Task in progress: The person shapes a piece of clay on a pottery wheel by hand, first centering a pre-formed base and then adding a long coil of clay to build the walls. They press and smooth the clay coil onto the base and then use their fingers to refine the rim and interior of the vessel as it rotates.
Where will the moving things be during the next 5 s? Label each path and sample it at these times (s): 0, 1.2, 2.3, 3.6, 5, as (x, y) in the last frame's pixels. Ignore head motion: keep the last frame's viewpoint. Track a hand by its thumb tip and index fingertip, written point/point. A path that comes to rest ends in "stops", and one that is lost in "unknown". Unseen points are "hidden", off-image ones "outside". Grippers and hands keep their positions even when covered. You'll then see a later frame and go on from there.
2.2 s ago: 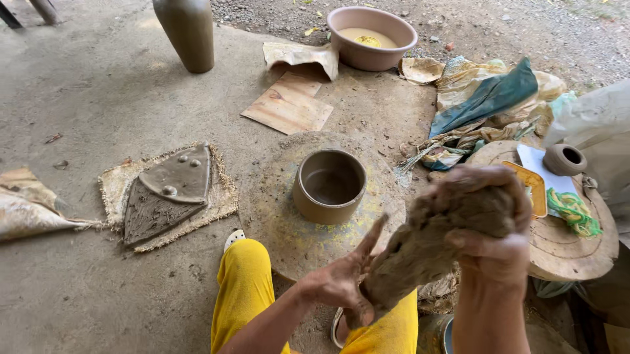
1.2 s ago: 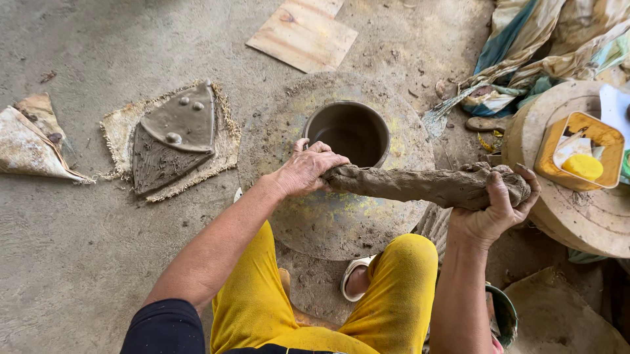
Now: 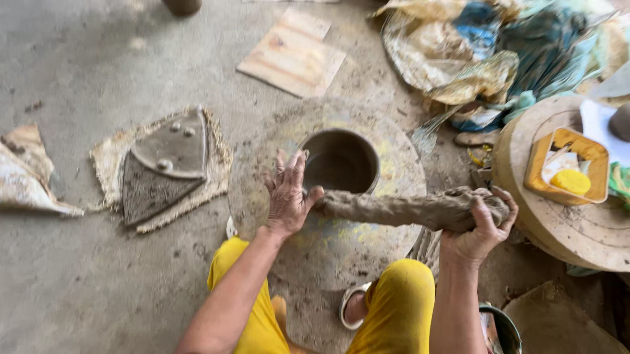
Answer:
long clay coil: (408, 209) (409, 181) (398, 164) (381, 192) (365, 195)
left hand: (328, 193)/(309, 151) (339, 218)/(356, 166) (357, 208)/(366, 152) (331, 222)/(364, 169) (343, 228)/(366, 161)
right hand: (476, 200)/(503, 191) (461, 153)/(481, 140) (442, 119)/(460, 103) (431, 162)/(450, 150) (415, 161)/(431, 150)

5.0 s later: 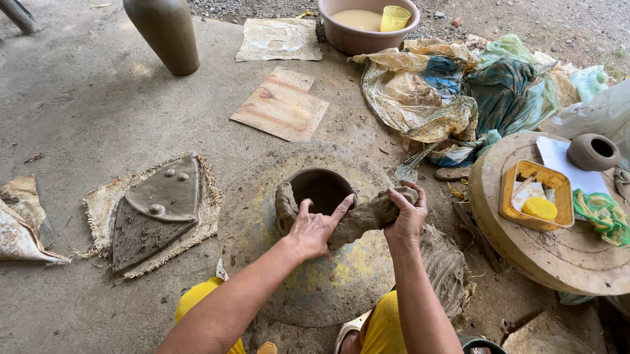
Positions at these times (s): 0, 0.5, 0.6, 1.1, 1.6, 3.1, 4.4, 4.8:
long clay coil: (349, 225) (351, 225) (353, 221) (351, 219) (331, 232) (347, 226) (288, 220) (287, 215)
left hand: (331, 259)/(348, 194) (346, 263)/(349, 187) (349, 255)/(351, 184) (349, 233)/(311, 186) (269, 246)/(248, 232) (334, 258)/(350, 193) (337, 224)/(348, 185) (343, 235)/(347, 186)
right hand: (393, 192)/(406, 182) (390, 186)/(402, 175) (388, 186)/(400, 175) (389, 182)/(399, 172) (403, 188)/(402, 182) (374, 203)/(377, 198) (383, 193)/(399, 189) (381, 213)/(402, 210)

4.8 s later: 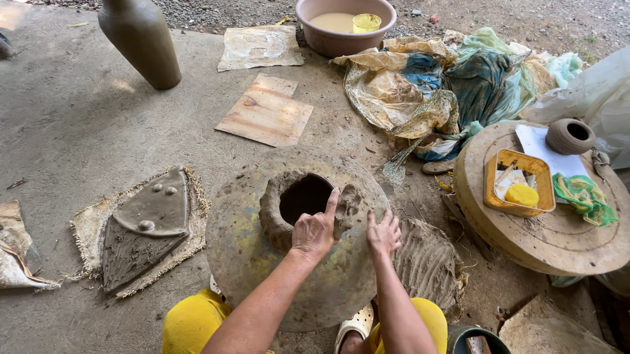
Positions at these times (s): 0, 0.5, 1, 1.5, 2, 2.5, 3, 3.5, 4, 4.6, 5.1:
long clay coil: (274, 221) (271, 211) (270, 209) (269, 210) (268, 207) (270, 207) (270, 206) (270, 202) hidden hidden hidden
left hand: (331, 238)/(331, 188) (318, 236)/(333, 190) (314, 230)/(334, 190) (317, 239)/(332, 193) (319, 242)/(331, 191) (327, 256)/(332, 195) (327, 263)/(329, 194) (330, 259)/(333, 187) (327, 262)/(337, 191) (335, 261)/(338, 188) (337, 263)/(338, 193)
right hand: (369, 212)/(390, 208) (346, 210)/(349, 190) (369, 196)/(376, 180) (364, 229)/(387, 221) (360, 244)/(386, 237) (382, 215)/(403, 211) (368, 230)/(390, 223) (364, 241)/(387, 237) (378, 227)/(405, 222) (364, 237)/(392, 231) (368, 247)/(400, 244)

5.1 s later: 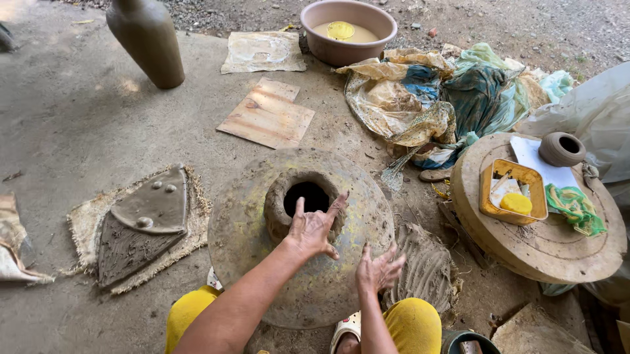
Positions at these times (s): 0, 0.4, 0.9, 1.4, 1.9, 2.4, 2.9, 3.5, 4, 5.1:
small clay piece: hidden hidden hidden (371, 213) (345, 227) (345, 214) (344, 201) (349, 221) (354, 238) (291, 292)
left hand: (336, 261)/(340, 193) (339, 256)/(335, 194) (346, 243)/(339, 195) (331, 217)/(324, 180) (338, 232)/(316, 223) (350, 215)/(323, 215) (313, 238)/(300, 225) (330, 216)/(322, 221) (316, 235)/(306, 222) (338, 220)/(316, 217)
right hand: (365, 248)/(397, 245) (358, 241)/(387, 231) (354, 240)/(383, 230) (363, 219)/(365, 219) (344, 229)/(347, 222) (303, 288)/(298, 290) (350, 214)/(342, 202) (334, 252)/(329, 246) (344, 243)/(343, 244) (295, 299)/(294, 299)

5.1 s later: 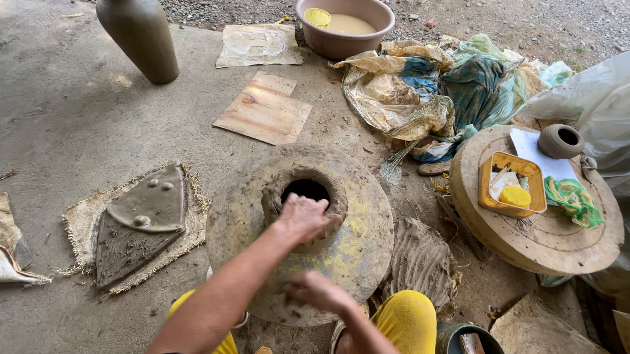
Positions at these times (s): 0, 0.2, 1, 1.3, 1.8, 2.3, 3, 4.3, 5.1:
small clay piece: (293, 290) (359, 233) (331, 237) (320, 250) (281, 281) (489, 245) hidden (338, 211) (330, 211)
left hand: (339, 217)/(317, 215) (306, 230)/(297, 215) (334, 223)/(313, 222) (328, 222)/(318, 218) (279, 190)/(278, 175) (225, 234)/(224, 226) (274, 190)/(255, 170) (306, 250)/(271, 207) (304, 248)/(270, 205)
right hand: (298, 297)/(296, 297) (349, 234)/(349, 236) (326, 249)/(339, 235) (314, 258)/(328, 243) (275, 283)/(268, 277) (486, 242)/(487, 233) (359, 191)/(360, 179) (325, 213)/(331, 204) (340, 220)/(337, 198)

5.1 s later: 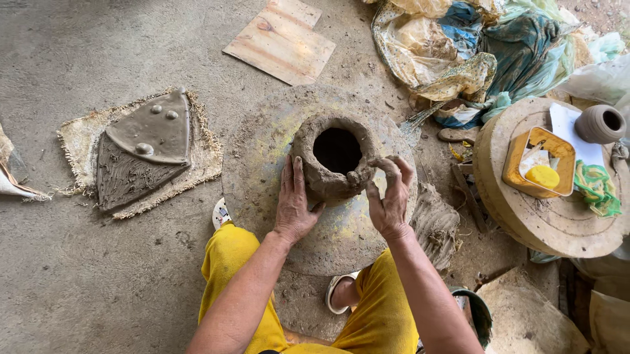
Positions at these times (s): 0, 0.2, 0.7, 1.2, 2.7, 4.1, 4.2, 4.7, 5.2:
small clay piece: (364, 173) (359, 176) (378, 145) (383, 161) (394, 148) (390, 170) (391, 169) (391, 171) (386, 175)
left hand: (324, 205)/(297, 157) (339, 211)/(296, 158) (311, 171)/(286, 150) (306, 161)/(287, 138) (249, 161)/(209, 149) (344, 306)/(325, 291) (345, 308)/(326, 293) (344, 308)/(329, 295) (345, 314)/(336, 309)
right hand: (372, 184)/(375, 161) (367, 185)/(359, 166) (382, 157)/(373, 145) (380, 174)/(382, 170) (384, 148)/(383, 142) (378, 167)/(382, 161) (378, 167)/(383, 161) (378, 169)/(382, 163) (376, 175)/(379, 168)

